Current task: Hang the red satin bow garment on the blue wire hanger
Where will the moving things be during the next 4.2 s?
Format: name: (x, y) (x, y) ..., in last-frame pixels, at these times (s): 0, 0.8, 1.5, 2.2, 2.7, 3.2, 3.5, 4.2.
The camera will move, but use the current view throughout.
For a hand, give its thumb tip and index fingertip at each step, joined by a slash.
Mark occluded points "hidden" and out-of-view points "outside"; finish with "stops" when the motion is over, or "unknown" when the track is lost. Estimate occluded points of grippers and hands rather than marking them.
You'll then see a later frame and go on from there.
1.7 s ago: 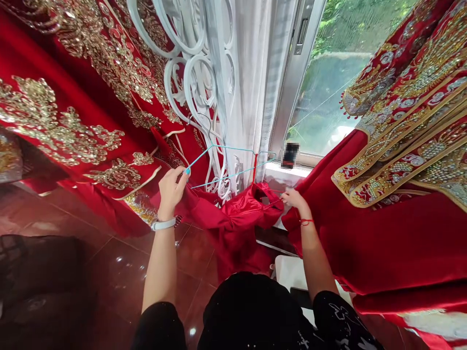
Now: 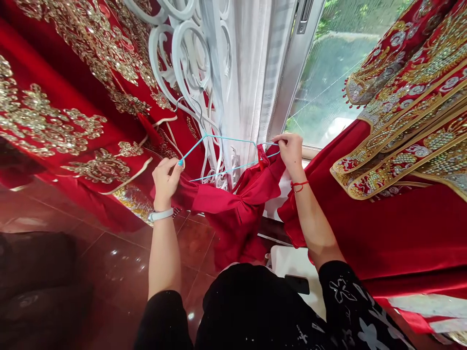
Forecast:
red satin bow garment: (235, 206) (236, 207) (234, 204) (237, 204) (234, 202) (235, 203) (235, 202) (232, 217)
blue wire hanger: (217, 156) (216, 157) (214, 156) (209, 153) (202, 153) (200, 154) (202, 152) (208, 155)
left hand: (182, 161)/(183, 172) (180, 165)/(182, 174) (211, 173)/(214, 164) (247, 143)/(248, 146) (249, 149)/(251, 152) (245, 157)/(255, 159) (244, 159)/(255, 160) (249, 169)/(251, 160)
right hand: (280, 142)/(268, 142) (264, 145)/(253, 146) (260, 149)/(252, 131) (248, 138)/(247, 118) (282, 236)/(282, 239) (303, 289)/(299, 284) (289, 278)/(282, 273) (256, 290)/(246, 287)

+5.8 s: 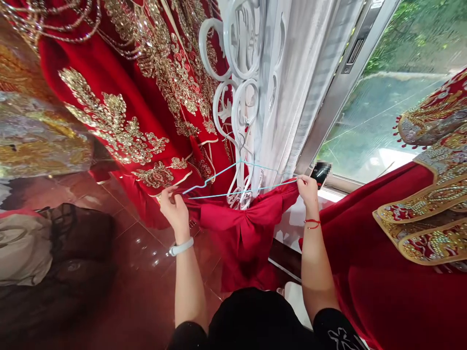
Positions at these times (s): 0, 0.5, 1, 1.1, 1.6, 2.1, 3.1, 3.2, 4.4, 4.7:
red satin bow garment: (244, 222) (243, 241) (243, 247) (244, 248) (247, 246) (247, 243) (246, 245) (246, 246) (247, 245) (251, 240)
blue wire hanger: (241, 178) (229, 179) (236, 176) (236, 176) (236, 176) (236, 176) (232, 175) (232, 176) (247, 183) (247, 183)
left hand: (176, 197)/(177, 188) (192, 214)/(194, 210) (194, 223)/(197, 218) (196, 225)/(199, 220) (191, 222)/(184, 211) (185, 225)/(168, 217) (187, 232)/(160, 221) (187, 232)/(161, 221) (194, 196)/(159, 171) (203, 190)/(193, 163)
right hand: (297, 181)/(290, 182) (294, 210)/(291, 213) unknown

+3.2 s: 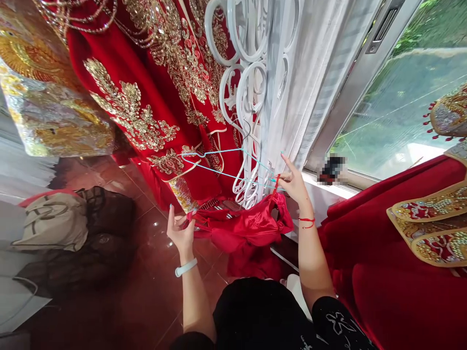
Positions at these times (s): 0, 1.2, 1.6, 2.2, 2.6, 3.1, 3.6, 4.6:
red satin bow garment: (248, 233) (248, 232) (253, 228) (253, 232) (247, 233) (248, 232) (252, 223) (254, 227)
blue wire hanger: (235, 163) (249, 171) (250, 170) (247, 168) (249, 168) (251, 168) stops
left hand: (194, 216)/(171, 204) (201, 183)/(169, 158) (210, 178)/(200, 152) (215, 224)/(214, 225) (192, 201)/(190, 198) (210, 184)/(211, 170) (216, 186)/(215, 182) (217, 182)/(216, 181)
right hand: (276, 181)/(279, 155) (284, 163)/(289, 171) (283, 164)/(286, 170) (214, 188)/(210, 180) (218, 189)/(215, 190) (218, 193)/(214, 192) (285, 199)/(289, 190) (320, 200)/(319, 198)

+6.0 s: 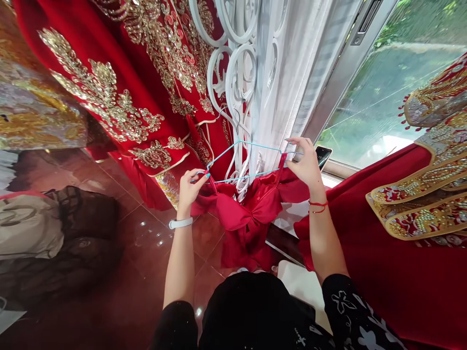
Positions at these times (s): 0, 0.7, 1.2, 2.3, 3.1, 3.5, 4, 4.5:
red satin bow garment: (247, 216) (239, 212) (237, 211) (256, 204) (252, 214) (251, 214) (240, 211) (241, 211)
left hand: (208, 176)/(207, 175) (197, 195)/(193, 194) (215, 179)/(211, 169) unknown
right hand: (282, 159)/(282, 146) (205, 176)/(203, 176) (212, 180)/(206, 178) (304, 161)/(299, 161) (289, 165)/(285, 158) (285, 195)/(279, 189) (277, 176)/(285, 162) (281, 164)/(273, 155)

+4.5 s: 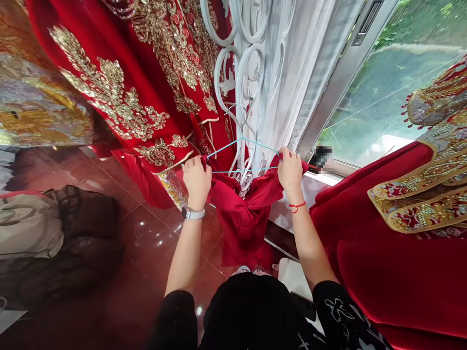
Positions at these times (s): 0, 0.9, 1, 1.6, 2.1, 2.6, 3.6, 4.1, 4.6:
red satin bow garment: (244, 208) (243, 201) (243, 205) (243, 220) (246, 226) (254, 226) (246, 226) (252, 216) (250, 216)
blue wire hanger: (242, 157) (239, 162) (239, 162) (235, 150) (247, 167) (237, 156) (243, 159) (248, 159) (243, 156)
left hand: (206, 167)/(203, 158) (173, 173)/(176, 162) (171, 178)/(173, 169) (185, 198)/(187, 191) (186, 205)/(186, 204) (209, 205)/(211, 203) (197, 197)/(195, 194) (217, 171)/(216, 170) (221, 230)/(220, 233)
right hand: (284, 161)/(276, 153) (299, 158)/(290, 155) (298, 161)/(291, 160) (294, 183)/(290, 185) (292, 191)/(293, 190) (281, 190)/(284, 178) (288, 163)/(283, 159) (283, 151)/(282, 154) (214, 181)/(209, 180)

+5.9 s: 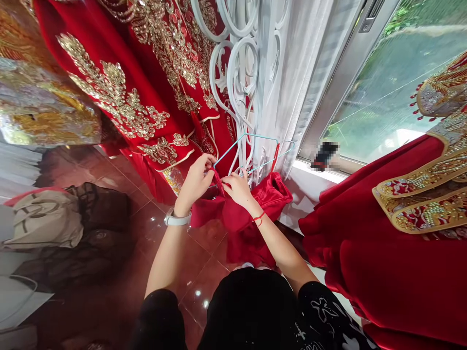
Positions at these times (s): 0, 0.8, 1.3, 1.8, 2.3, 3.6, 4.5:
red satin bow garment: (244, 214) (250, 209) (250, 211) (255, 210) (251, 211) (237, 205) (255, 199)
left hand: (211, 173)/(216, 166) (215, 168)/(217, 166) (212, 168)/(215, 165) (213, 165)/(217, 162) (214, 166)/(218, 163) (207, 171)/(207, 167) (281, 169)/(279, 170)

